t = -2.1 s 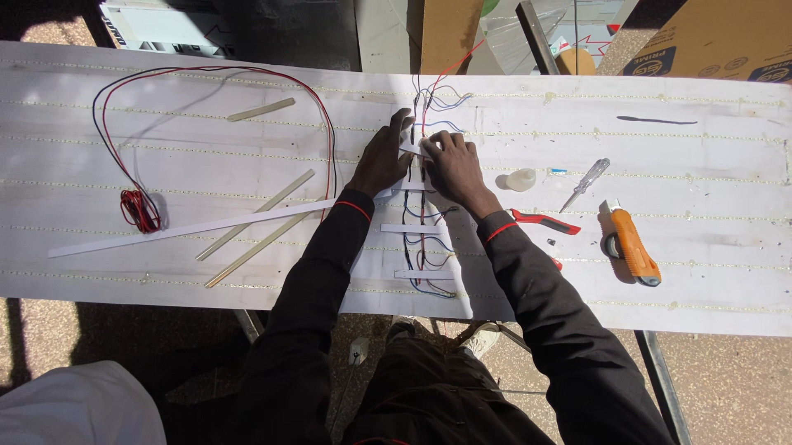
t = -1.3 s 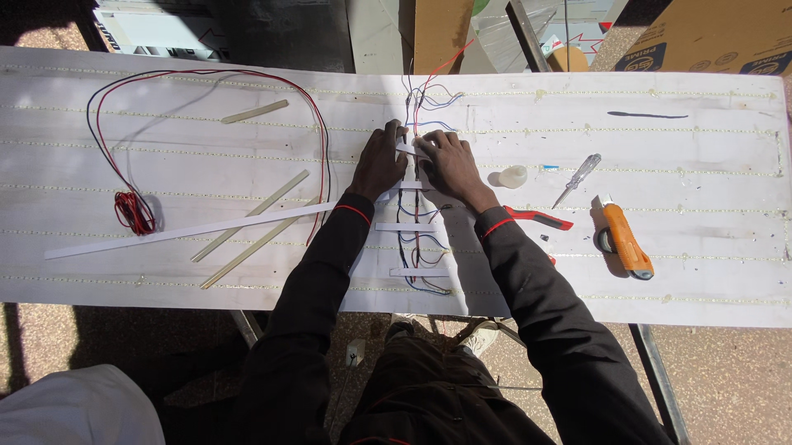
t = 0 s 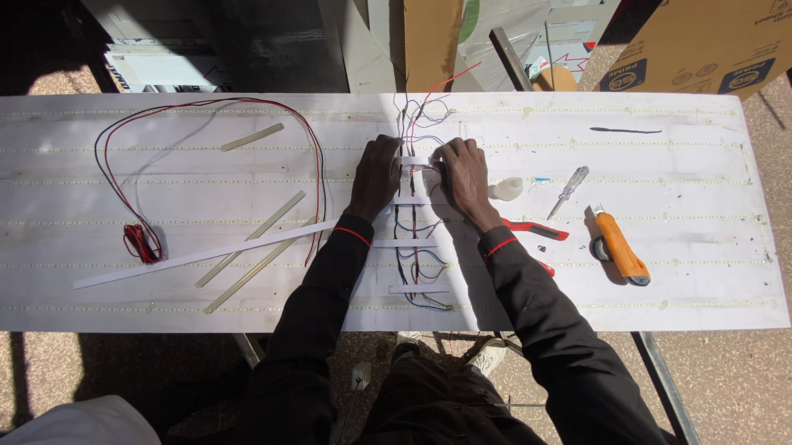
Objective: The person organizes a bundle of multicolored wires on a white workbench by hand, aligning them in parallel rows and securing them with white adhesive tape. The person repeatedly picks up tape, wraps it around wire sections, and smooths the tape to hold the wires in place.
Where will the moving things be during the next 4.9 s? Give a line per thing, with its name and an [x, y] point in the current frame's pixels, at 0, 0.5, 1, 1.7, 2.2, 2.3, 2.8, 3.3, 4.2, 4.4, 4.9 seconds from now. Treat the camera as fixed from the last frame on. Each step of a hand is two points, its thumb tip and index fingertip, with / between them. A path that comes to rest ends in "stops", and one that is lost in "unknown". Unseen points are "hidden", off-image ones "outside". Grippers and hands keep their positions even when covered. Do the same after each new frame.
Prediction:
short white tape strip: [416, 161] [424, 167] [431, 169] [432, 166] [400, 143] [394, 144] [396, 142] [377, 135] [370, 142] [377, 134] [427, 160]
small translucent glue bottle: [507, 189] [507, 189] [507, 189] [508, 185] [461, 168] [467, 169] [461, 171] [475, 165] [394, 164] [410, 167] [524, 153]
left hand: [397, 160]/[403, 144] [407, 186]/[418, 164] [415, 191]/[425, 173] [410, 169]/[416, 160] [382, 159]/[381, 148] [377, 160]/[376, 149] [381, 164]/[381, 153] [368, 154]/[366, 143] [365, 159]/[363, 149] [369, 155]/[367, 140] [403, 170]/[407, 160]
right hand: [437, 164]/[437, 160] [439, 168]/[437, 166] [445, 177]/[441, 167] [499, 193]/[503, 174] [455, 170]/[467, 161] [462, 169]/[473, 160] [455, 173]/[464, 163] [468, 167]/[479, 157] [389, 162]/[398, 151] [403, 169]/[413, 157] [511, 158]/[520, 146]

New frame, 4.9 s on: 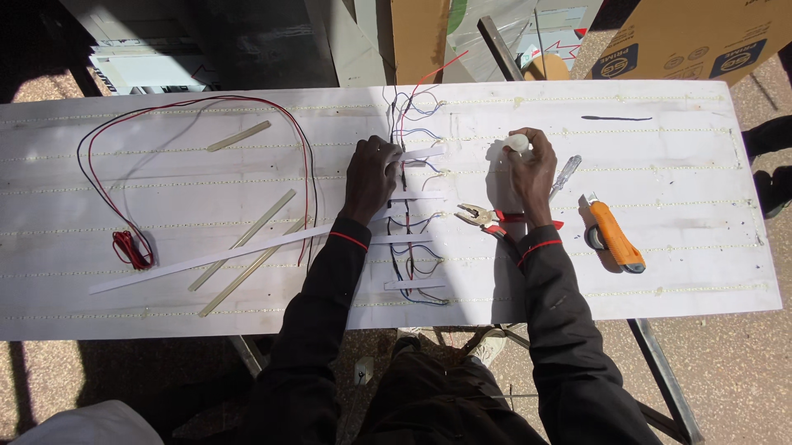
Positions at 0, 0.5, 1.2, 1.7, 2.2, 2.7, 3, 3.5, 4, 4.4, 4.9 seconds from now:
short white tape strip: [420, 153] [420, 151] [405, 158] [410, 159] [415, 159] [407, 155] [406, 156] [406, 157] [405, 156] [403, 157] [406, 163]
left hand: [396, 165]/[399, 154] [395, 160]/[401, 149] [366, 172]/[376, 147] [375, 175]/[383, 161] [387, 178]/[396, 161] [394, 182]/[396, 162] [393, 183]/[395, 163] [389, 191]/[395, 158] stops
right hand: [505, 148]/[513, 136] [436, 148]/[440, 142] [434, 152]/[434, 149] [433, 152]/[433, 149] [437, 159]/[435, 154] [414, 149]/[402, 151] [416, 145]/[403, 148] [418, 148]/[399, 147] [416, 147]/[398, 145] [415, 151]/[398, 149] [425, 146]/[414, 142]

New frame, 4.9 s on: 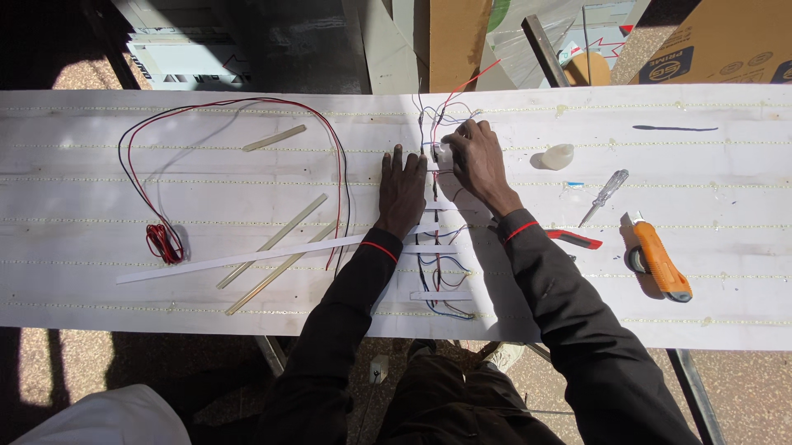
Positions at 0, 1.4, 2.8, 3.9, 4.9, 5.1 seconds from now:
left hand: [414, 189]/[423, 158] [420, 182]/[427, 158] [416, 184]/[427, 163] [417, 190]/[425, 160] [436, 178]/[424, 159] [444, 177]/[424, 161]
right hand: [456, 150]/[445, 145] [476, 176]/[470, 175] [477, 187]/[460, 179] [476, 191]/[465, 183] [469, 187]/[462, 183] [474, 185]/[461, 177]

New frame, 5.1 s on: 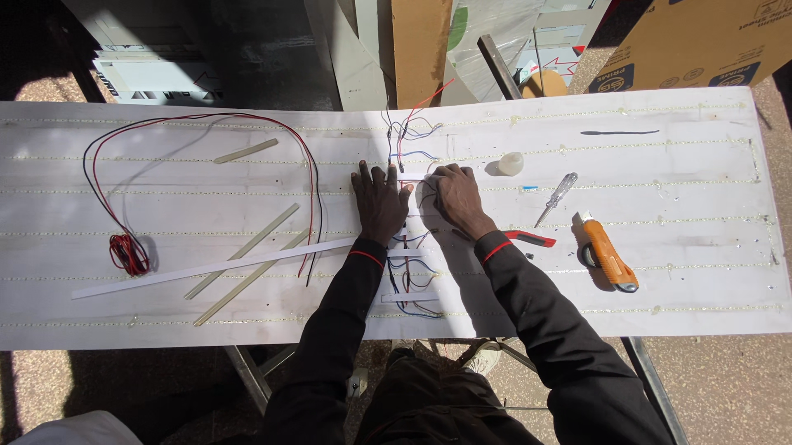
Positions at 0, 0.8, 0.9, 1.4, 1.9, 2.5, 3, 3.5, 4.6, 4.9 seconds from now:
right hand: [441, 190]/[429, 183] [455, 187]/[441, 174] [459, 185]/[441, 169] [457, 182]/[442, 167] [456, 190]/[436, 165] [430, 160]/[427, 157] [426, 161]/[424, 159] [426, 154]/[428, 150] [435, 192]/[433, 191] [435, 193]/[431, 193]

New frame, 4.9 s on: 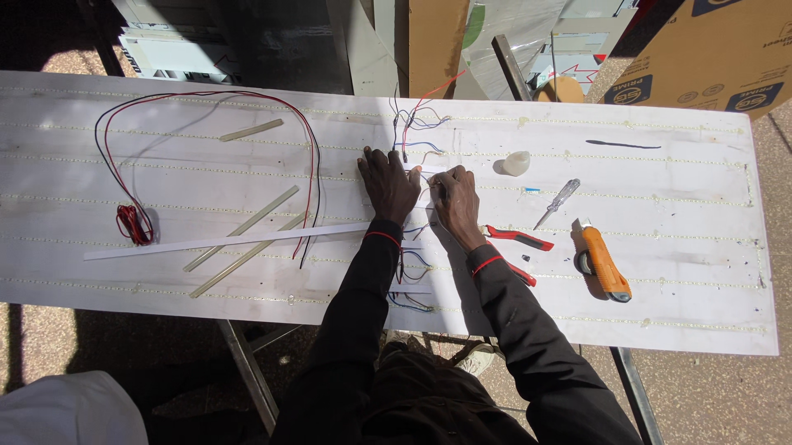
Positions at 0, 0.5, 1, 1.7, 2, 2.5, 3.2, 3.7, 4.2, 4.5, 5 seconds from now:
left hand: [418, 169]/[395, 157] [422, 169]/[394, 157] [424, 170]/[393, 159] [380, 194]/[387, 164] [399, 194]/[392, 167] [403, 193]/[396, 168] [388, 191]/[395, 169] stops
right hand: [436, 186]/[432, 187] [448, 181]/[440, 169] [444, 194]/[426, 177] [439, 189]/[429, 187] [438, 190]/[427, 182] [439, 192]/[428, 184] [441, 190]/[427, 184] [441, 190]/[429, 187] [440, 190]/[427, 186] [439, 189]/[427, 183] [441, 187]/[426, 175]

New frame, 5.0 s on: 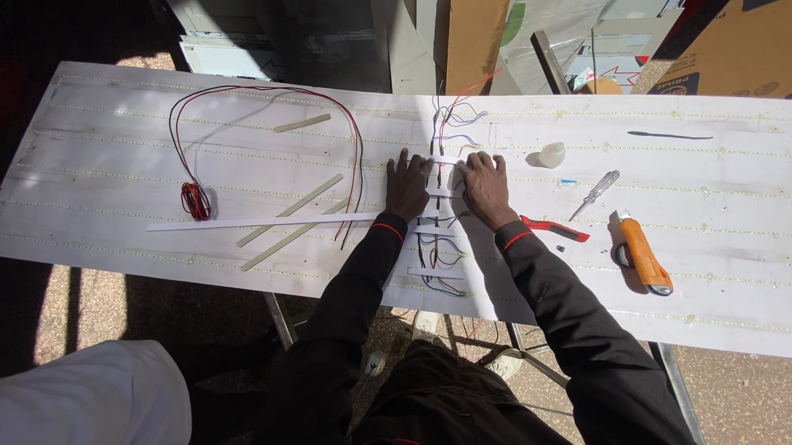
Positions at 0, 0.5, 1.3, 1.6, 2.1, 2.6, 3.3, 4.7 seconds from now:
left hand: [418, 188]/[432, 162] [422, 181]/[432, 164] [421, 176]/[429, 162] [422, 176]/[429, 161] [418, 174]/[429, 160] [419, 179]/[430, 161] [424, 177]/[430, 159] [435, 179]/[436, 159]
right hand: [474, 181]/[459, 169] [471, 184]/[459, 174] [459, 174]/[457, 176] [457, 174]/[457, 176] [459, 173]/[458, 176] [462, 174]/[461, 178] [459, 174]/[456, 176] [456, 176]/[457, 177]

